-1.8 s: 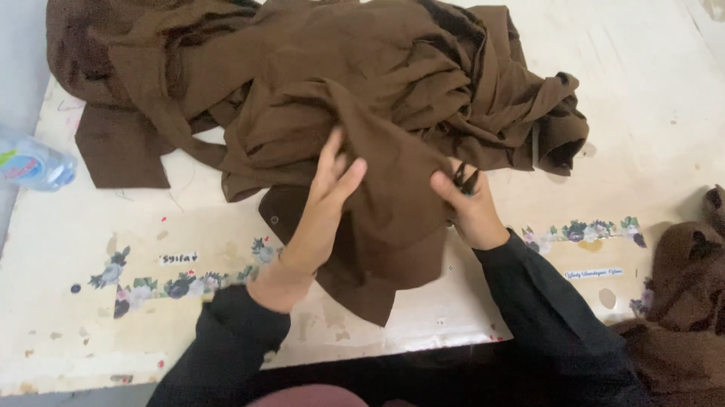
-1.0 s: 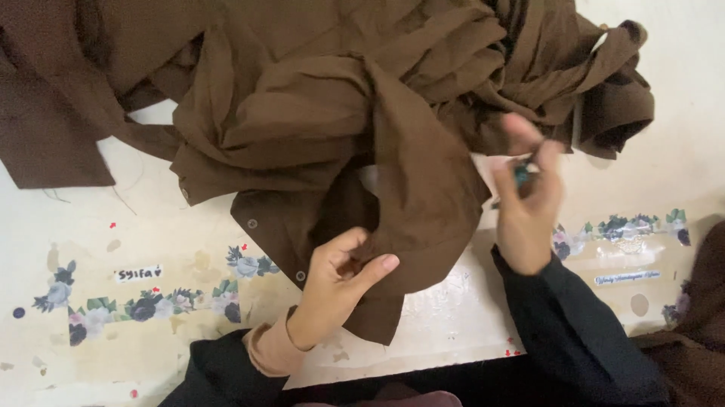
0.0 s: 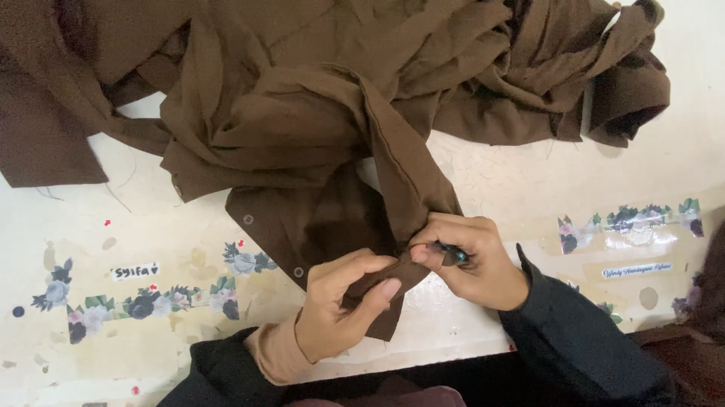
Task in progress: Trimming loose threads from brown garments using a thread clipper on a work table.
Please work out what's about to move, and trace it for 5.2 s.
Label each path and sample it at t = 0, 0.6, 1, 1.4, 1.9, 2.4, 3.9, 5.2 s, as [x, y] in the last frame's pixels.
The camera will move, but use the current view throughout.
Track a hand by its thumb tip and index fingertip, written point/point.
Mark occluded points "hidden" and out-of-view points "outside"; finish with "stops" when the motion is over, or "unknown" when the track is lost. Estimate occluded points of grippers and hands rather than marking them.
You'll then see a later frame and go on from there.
brown button-up shirt: [342, 113] [348, 112] [351, 113] [342, 112] [346, 112] [347, 112] [346, 117] [375, 81]
black and teal thread clipper: [452, 253] [467, 262] [475, 272] [435, 269] [427, 270] [452, 255] [472, 274] [623, 224]
left hand: [394, 281]/[398, 272] [396, 283]/[401, 276] [402, 285]/[404, 276] [379, 274]/[382, 267] [383, 276]/[397, 265] [410, 305]/[402, 259] [417, 299]/[413, 272] [393, 217]/[401, 124]
right hand: [411, 251]/[413, 257] [426, 296]/[410, 244] [440, 263]/[434, 279] [420, 281]/[422, 254] [414, 283]/[412, 253] [429, 297]/[435, 232] [423, 263]/[429, 260] [515, 203]/[529, 107]

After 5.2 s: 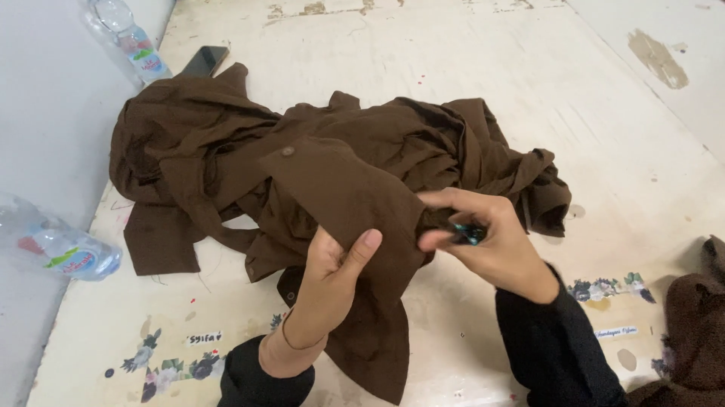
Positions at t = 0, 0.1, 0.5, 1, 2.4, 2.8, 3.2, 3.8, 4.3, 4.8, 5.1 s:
black and teal thread clipper: [466, 234] [487, 223] [480, 247] [487, 248] [437, 230] [488, 197] [461, 250] [519, 247] [465, 267] [499, 239] [435, 245]
left hand: [370, 231]/[374, 202] [374, 239]/[361, 189] [366, 242]/[380, 251] [358, 231]/[359, 240] [363, 226]/[362, 183] [364, 219]/[336, 254] [344, 214]/[358, 194] [361, 238]/[340, 190] [370, 253]/[331, 201] [385, 262]/[330, 211] [379, 257]/[323, 199]
right hand: [426, 232]/[415, 192] [438, 207]/[435, 201] [441, 232]/[436, 250] [449, 260]/[439, 241] [398, 229]/[408, 172] [447, 179]/[439, 169] [404, 253]/[404, 237] [472, 228]/[458, 245] [403, 259]/[409, 230] [443, 236]/[446, 238] [409, 256]/[415, 229]

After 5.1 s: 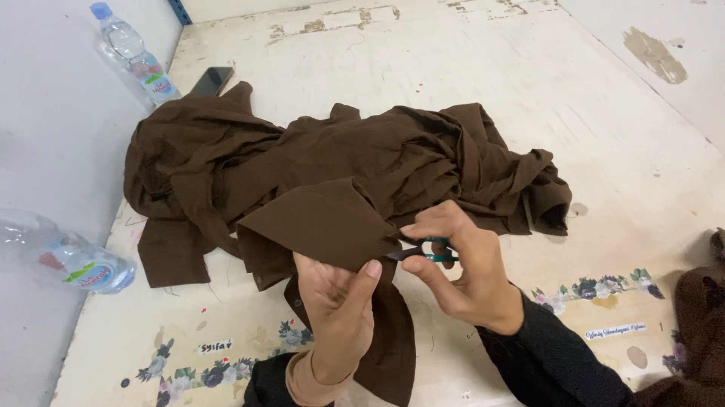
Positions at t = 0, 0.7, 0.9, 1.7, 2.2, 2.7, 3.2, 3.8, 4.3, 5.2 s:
brown button-up shirt: [362, 194] [383, 192] [380, 192] [358, 189] [356, 185] stops
black and teal thread clipper: [428, 250] [511, 207] [533, 200] [471, 240] [436, 285] [447, 278] [435, 285] [430, 260] [410, 274] [443, 246]
left hand: [374, 263]/[320, 210] [409, 280]/[348, 199] [402, 272]/[346, 187] [339, 227]/[306, 197] [363, 242]/[324, 214] [363, 232]/[325, 209] [376, 241]/[337, 212] [364, 235]/[326, 209] [378, 243]/[346, 205] [404, 257]/[373, 197]
right hand: [404, 261]/[408, 235] [466, 196]/[466, 219] [499, 171]/[496, 199] [423, 229]/[423, 233] [388, 259]/[393, 240] [416, 274]/[426, 288] [411, 256]/[401, 263] [406, 288]/[406, 243] [397, 286]/[392, 266] [409, 240]/[396, 233]

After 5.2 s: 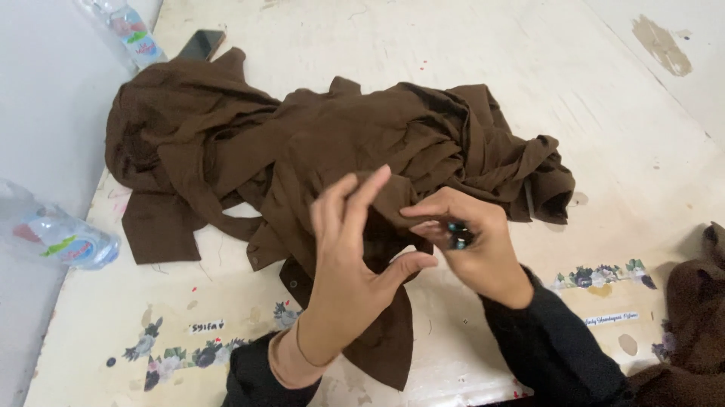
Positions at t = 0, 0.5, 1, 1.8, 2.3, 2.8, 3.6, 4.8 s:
brown button-up shirt: [362, 164] [367, 169] [371, 169] [369, 170] [363, 191] [365, 198] [362, 200] [360, 194]
black and teal thread clipper: [458, 233] [519, 209] [452, 247] [491, 235] [462, 223] [452, 243] [467, 256] [462, 306]
left hand: [422, 244]/[387, 177] [386, 228]/[398, 221] [384, 216]/[396, 218] [370, 205]/[390, 195] [353, 235]/[360, 232] [386, 277]/[386, 292] [374, 268]/[357, 247] [401, 285]/[401, 293]
right hand: [421, 225]/[408, 217] [464, 194]/[463, 183] [435, 255]/[436, 229] [443, 262]/[463, 198] [436, 240]/[451, 233] [436, 256]/[422, 219] [449, 251]/[443, 268] [424, 309]/[420, 288]

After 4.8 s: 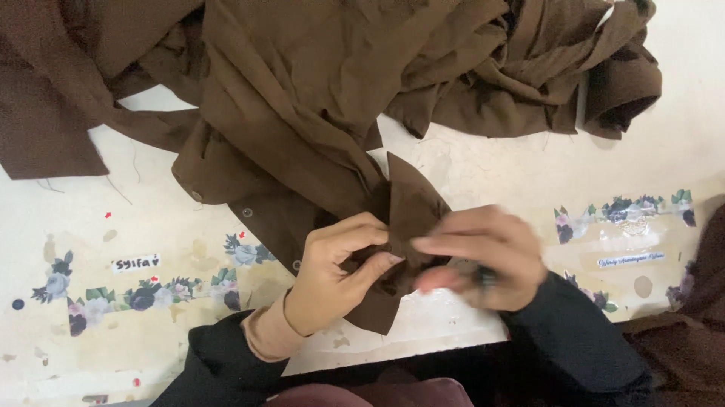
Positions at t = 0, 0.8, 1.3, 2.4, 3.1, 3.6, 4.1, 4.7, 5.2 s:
brown button-up shirt: [340, 90] [343, 87] [355, 87] stops
black and teal thread clipper: [485, 277] [477, 238] [467, 242] [444, 251] [436, 246] [472, 243] [483, 251] [466, 213] [458, 227]
left hand: [399, 245]/[398, 255] [391, 244]/[382, 239] [413, 250]/[417, 235] [404, 253]/[406, 255] [399, 244]/[402, 249] [400, 247]/[404, 251] [406, 284]/[397, 294] [391, 313]/[378, 321] [403, 257]/[402, 258]
right hand: [427, 273]/[426, 247] [441, 257]/[425, 240] [418, 243]/[410, 237] [434, 254]/[426, 237] [423, 262]/[416, 234] [452, 251]/[447, 234] [439, 254]/[440, 246] [431, 233]/[417, 224] [419, 228]/[425, 241]

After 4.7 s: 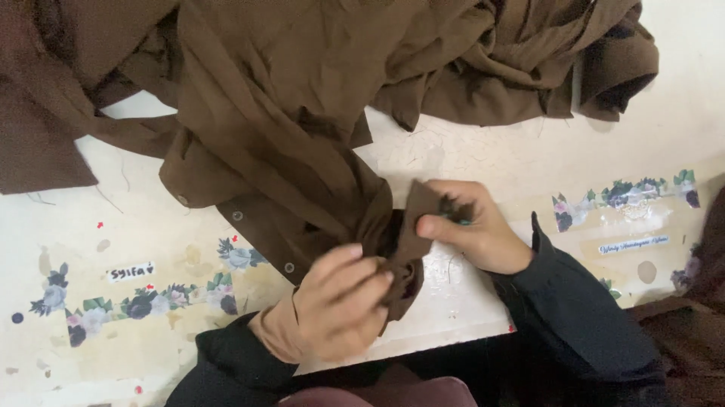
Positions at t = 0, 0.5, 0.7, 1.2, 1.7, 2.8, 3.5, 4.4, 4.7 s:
brown button-up shirt: [328, 86] [329, 85] [328, 83] [340, 82] [342, 77] [368, 99] [398, 72] [357, 51] [378, 51]
black and teal thread clipper: [453, 208] [446, 222] [445, 232] [436, 245] [439, 236] [628, 194] [581, 160] [557, 159] [516, 158]
left hand: [381, 313]/[367, 321] [389, 255]/[389, 256] [387, 256]/[390, 258] [386, 239]/[391, 240] [380, 242]/[385, 243] [429, 308]/[401, 148] [496, 151]/[487, 148] [471, 126]/[459, 128] [469, 149]/[450, 141]
right hand: [418, 229]/[405, 221] [406, 225]/[414, 237] [403, 234]/[402, 212] [426, 244]/[413, 251] [424, 251]/[415, 223] [562, 211]/[554, 148] [564, 158]/[554, 136] [505, 163]/[513, 166] [484, 156]/[497, 147]

